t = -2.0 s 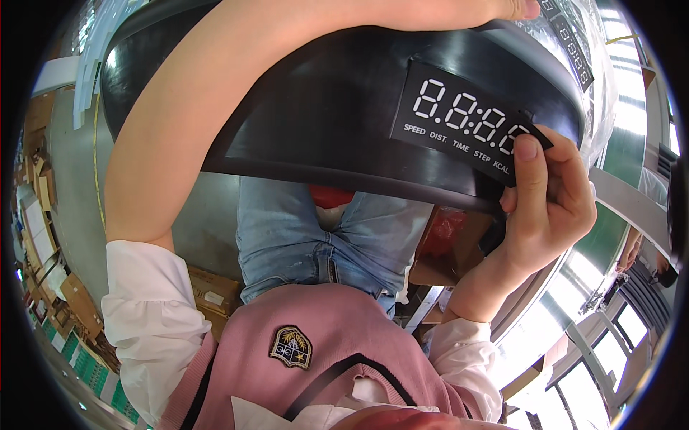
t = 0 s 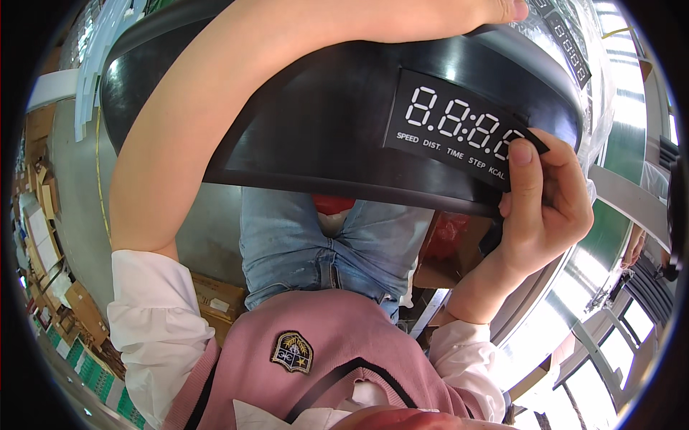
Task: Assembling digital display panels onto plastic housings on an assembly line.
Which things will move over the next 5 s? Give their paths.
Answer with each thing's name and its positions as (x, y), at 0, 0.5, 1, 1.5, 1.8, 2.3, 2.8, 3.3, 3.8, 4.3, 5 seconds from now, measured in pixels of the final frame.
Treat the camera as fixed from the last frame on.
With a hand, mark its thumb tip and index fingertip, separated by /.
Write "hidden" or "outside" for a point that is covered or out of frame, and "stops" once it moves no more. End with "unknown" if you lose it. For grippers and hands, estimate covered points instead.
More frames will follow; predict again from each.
black plastic housing: (334, 107) (336, 105) (384, 100) (392, 95) (402, 97) (378, 113) (426, 375) (587, 383) (595, 320) (595, 320) hidden
black digital display panel: hidden (455, 126) (448, 126) (447, 124) (446, 124) (436, 116) (559, 342) (566, 399) hidden hidden hidden
black digital display panel: (568, 48) (568, 48) (568, 48) (568, 48) (568, 48) (568, 48) (568, 48) (568, 48) (568, 48) (572, 33) (623, 72)
left hand: (525, 11)/(442, 16) (519, 10)/(436, 12) (527, 13)/(445, 7) (528, 14)/(447, 9) (526, 19)/(453, 10) (482, 109)/(458, 12) outside outside (257, 244)/(257, 236) (486, 6)/outside (490, 7)/outside

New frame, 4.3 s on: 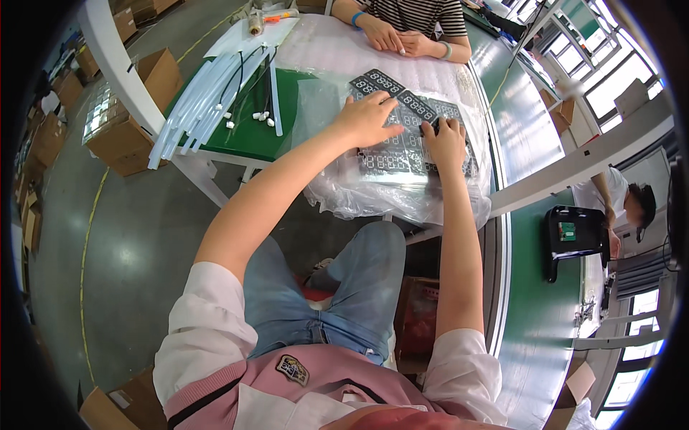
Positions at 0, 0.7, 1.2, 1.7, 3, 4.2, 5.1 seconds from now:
black digital display panel: (449, 123) (494, 124) (406, 59) (375, 80) (392, 67) (376, 73) (359, 66)
left hand: (398, 129)/(392, 107) (403, 129)/(393, 103) (388, 88)/(392, 109) (357, 70)/(367, 75) (371, 85)/(372, 83) (374, 89)/(375, 86) (360, 84)/(365, 81)
right hand: (429, 120)/(441, 117) (499, 111)/(492, 114) (430, 46)/(424, 38) (411, 77)/(393, 67) (404, 85)/(402, 84) (393, 87)/(388, 91) (364, 86)/(373, 81)

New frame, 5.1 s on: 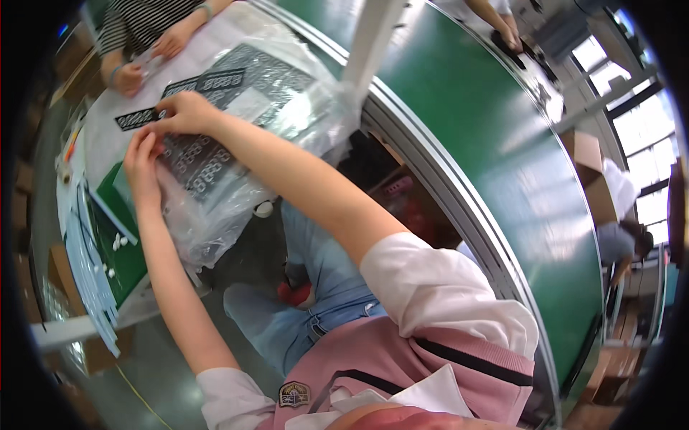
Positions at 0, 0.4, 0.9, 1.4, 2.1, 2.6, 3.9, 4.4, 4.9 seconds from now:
black digital display panel: (138, 118) (144, 109) (144, 97) (150, 92) (150, 109) hidden hidden hidden (131, 198)
right hand: (153, 130)/(160, 112) (167, 129)/(166, 101) (168, 128)/(167, 93) (173, 126)/(173, 88) (173, 127)/(171, 102) unknown

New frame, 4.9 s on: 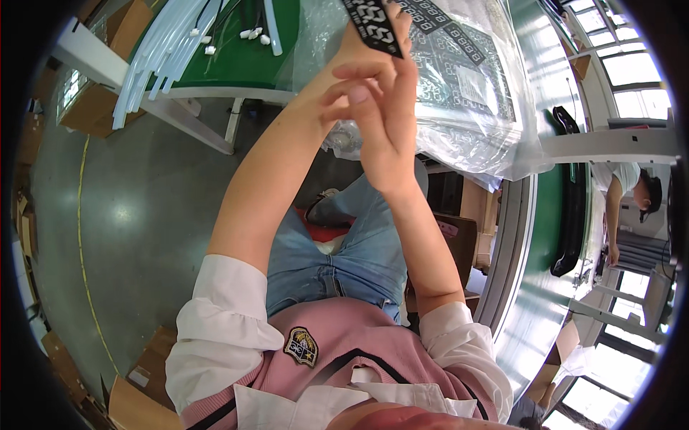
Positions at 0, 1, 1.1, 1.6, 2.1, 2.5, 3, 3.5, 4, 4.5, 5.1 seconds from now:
black digital display panel: (374, 24) outside outside (517, 396) outside (567, 346) (501, 64) (505, 57) (449, 128) (445, 131) (444, 132)
black plastic housing: hidden outside outside (490, 425) (543, 390) (519, 290) (371, 93) (364, 122) (377, 124) stops
left hand: (402, 37)/(393, 26) (357, 5)/outside (354, 1)/outside (359, 8)/outside (531, 226)/(559, 185) (428, 236)/(464, 82) (254, 60)/(218, 25) (432, 96)/(424, 56) (439, 64)/(428, 56) (445, 68)/(434, 59) (445, 68)/(432, 60)
right hand: (349, 93)/(382, 38) outside outside (499, 405)/(514, 408) outside (563, 389)/(592, 364) (508, 80)/(508, 89) (512, 76)/(510, 76) (478, 131)/(478, 133) (473, 135)/(477, 134) (474, 137)/(479, 131)

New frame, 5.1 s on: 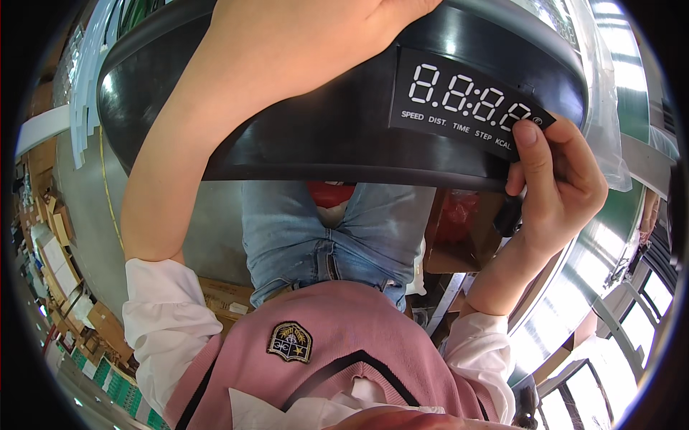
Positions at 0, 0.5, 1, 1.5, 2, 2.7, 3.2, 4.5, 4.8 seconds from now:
black digital display panel: (468, 103) (464, 104) (464, 104) (455, 108) (458, 100) hidden hidden hidden hidden
black plastic housing: (339, 102) (338, 94) (359, 92) (390, 79) (640, 170) (463, 316) (598, 383) hidden hidden
left hand: outside outside outside outside (438, 70)/outside unknown
right hand: (520, 123)/(531, 111) (515, 122)/(527, 122) (512, 118)/(524, 117) (508, 112)/(528, 129) (526, 120)/(566, 120) (534, 428)/(584, 413) (588, 371)/(605, 380) outside outside

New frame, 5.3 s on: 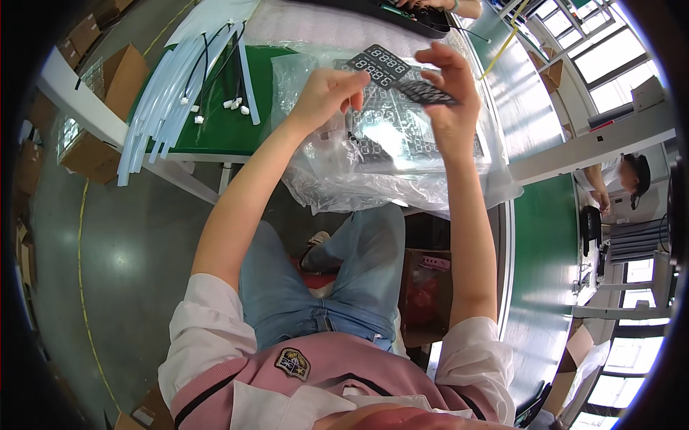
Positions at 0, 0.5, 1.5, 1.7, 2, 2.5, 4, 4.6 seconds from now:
black digital display panel: (424, 92) (350, 68) outside outside (526, 423) (591, 383) (488, 142) (450, 144)
black plastic housing: hidden hidden (523, 415) (523, 415) (529, 406) (546, 401) (334, 167) (326, 183)
left hand: (367, 84)/(361, 92) (339, 58)/(347, 58) (323, 57)/(328, 52) (314, 43)/(318, 39) (326, 35)/(332, 29) (496, 297)/(513, 284) (364, 159)/(364, 100) (409, 110)/(400, 109)
right hand: (422, 83)/(443, 46) (374, 91)/(391, 59) (536, 402)/(546, 409) outside (507, 417)/(511, 425) (540, 361)/(572, 365) (447, 183)/(477, 158) (474, 187)/(487, 169)

